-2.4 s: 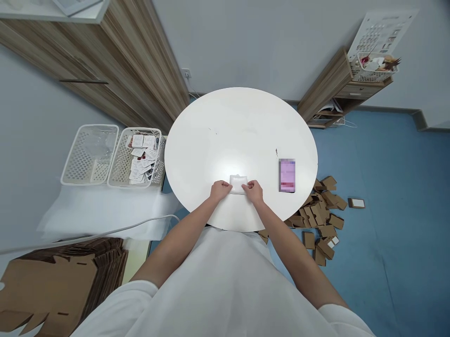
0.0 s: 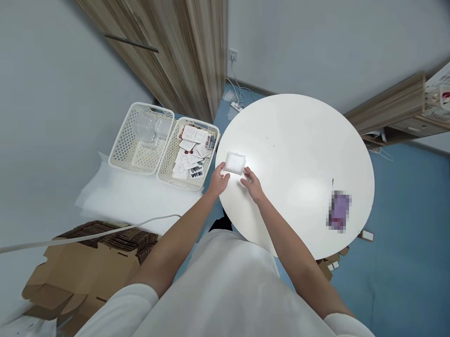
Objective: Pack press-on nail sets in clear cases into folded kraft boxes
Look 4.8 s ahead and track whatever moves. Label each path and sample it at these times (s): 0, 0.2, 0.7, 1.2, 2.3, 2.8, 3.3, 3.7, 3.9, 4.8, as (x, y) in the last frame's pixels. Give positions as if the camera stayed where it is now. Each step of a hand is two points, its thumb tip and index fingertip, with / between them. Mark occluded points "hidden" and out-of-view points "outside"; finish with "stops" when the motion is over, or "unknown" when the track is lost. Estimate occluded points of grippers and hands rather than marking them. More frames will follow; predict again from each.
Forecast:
brown kraft folding box: (84, 279) (84, 279) (84, 279) (84, 279) (92, 275) (85, 280) (76, 285) (71, 288) (79, 284) (124, 258)
left hand: (228, 174)/(224, 162) (229, 182)/(225, 169) (235, 220)/(233, 211) (209, 251)/(205, 242) (128, 289)/(131, 280) (117, 295)/(128, 283) (109, 300)/(121, 289) outside (90, 335)/(73, 336) (106, 309)/(110, 295)
right hand: (242, 179)/(245, 168) (247, 189)/(249, 177) (252, 217)/(249, 211) (227, 243)/(223, 233) (151, 277)/(145, 269) (129, 269)/(131, 256) (114, 261)/(120, 236) (108, 259)/(109, 250) (111, 260)/(114, 247) (172, 259)/(177, 250)

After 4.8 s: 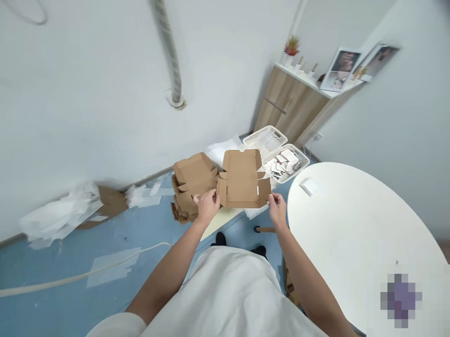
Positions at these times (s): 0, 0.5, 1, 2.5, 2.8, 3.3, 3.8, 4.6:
brown kraft folding box: (243, 180) (345, 218) (382, 256) (366, 248) (368, 247) (371, 249) stops
left hand: (218, 197)/(218, 193) (294, 213)/(295, 208) (323, 235)/(322, 230) (322, 250)/(319, 255) (325, 249)/(323, 254) (323, 248)/(322, 255) (323, 247)/(322, 254) (330, 243)/(326, 222)
right hand: (272, 196)/(270, 197) (360, 254)/(353, 251) (379, 290)/(374, 288) (361, 266)/(361, 253) (359, 264)/(361, 252) (360, 270)/(365, 257) (352, 265)/(364, 259) (340, 273)/(359, 253)

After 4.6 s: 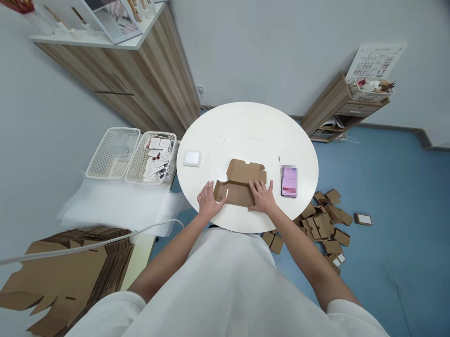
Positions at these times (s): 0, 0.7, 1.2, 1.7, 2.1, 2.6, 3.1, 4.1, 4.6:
left hand: (225, 199)/(214, 183) (224, 198)/(218, 187) (226, 191)/(225, 187) (224, 190)/(223, 190) (221, 195)/(220, 193) (230, 211)/(231, 183) (231, 211)/(236, 182) (233, 214)/(236, 185) (231, 208)/(225, 185)

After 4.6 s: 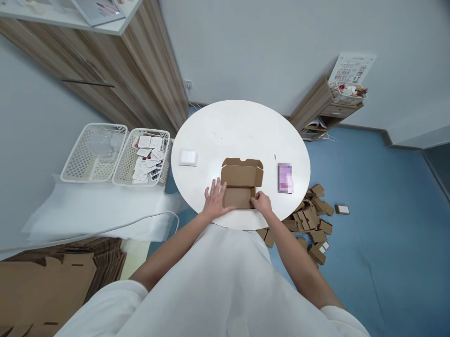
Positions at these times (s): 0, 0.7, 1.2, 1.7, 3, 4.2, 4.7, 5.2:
white foam-wrapped nail case: (188, 157) (188, 157) (188, 157) (188, 157) (187, 157) (192, 165) (245, 182) (247, 188)
brown kraft folding box: (240, 185) (245, 180) (244, 179) (244, 176) stops
left hand: (233, 206)/(225, 184) (227, 194)/(228, 191) (227, 193)/(228, 192) (226, 190)/(227, 188) (179, 159)/(180, 157) (189, 172)/(187, 167) (233, 187)/(234, 180) (237, 196)/(238, 186)
right hand: (254, 200)/(257, 200) (257, 194)/(260, 196) (257, 193)/(259, 194) (256, 190)/(258, 192) (197, 160)/(201, 156) (204, 168)/(204, 165) (249, 187)/(249, 183) (250, 194)/(248, 190)

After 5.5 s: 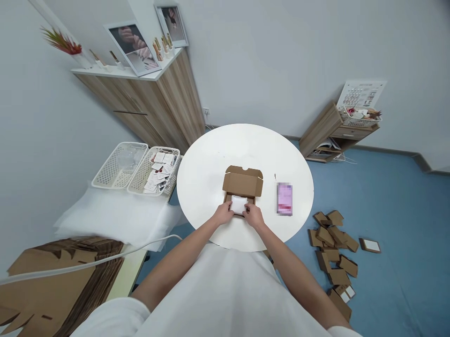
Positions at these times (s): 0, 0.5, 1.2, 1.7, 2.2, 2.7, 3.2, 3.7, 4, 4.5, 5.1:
brown kraft folding box: (241, 192) (240, 192) (240, 192) (240, 198) (239, 201) (239, 203) (238, 204) (239, 205) stops
left hand: (233, 212)/(236, 205) (223, 187)/(221, 183) (223, 190)/(228, 184) (216, 186)/(223, 189) (224, 190)/(225, 194) (226, 205)/(225, 200) (225, 208)/(222, 203) (224, 212)/(224, 204) (224, 216)/(226, 204) (232, 213)/(231, 202) (226, 211)/(227, 208)
right hand: (245, 213)/(243, 208) (262, 195)/(266, 187) (260, 199)/(258, 186) (263, 204)/(259, 194) (265, 197)/(257, 197) (255, 210)/(254, 206) (254, 211)/(256, 209) (254, 215)/(256, 209) (251, 221)/(253, 210) (256, 209)/(256, 206) (256, 207)/(254, 206)

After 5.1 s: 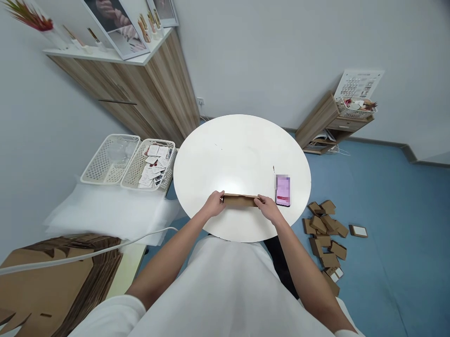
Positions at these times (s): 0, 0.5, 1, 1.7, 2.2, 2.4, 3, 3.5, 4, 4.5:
left hand: (226, 204)/(227, 201) (225, 199)/(225, 197) (225, 196)/(228, 188) (225, 198)/(228, 186) (227, 187)/(229, 189) (227, 188)/(229, 189) (226, 191)/(228, 187) (226, 193)/(227, 189) (227, 196)/(228, 191) (225, 199)/(225, 193)

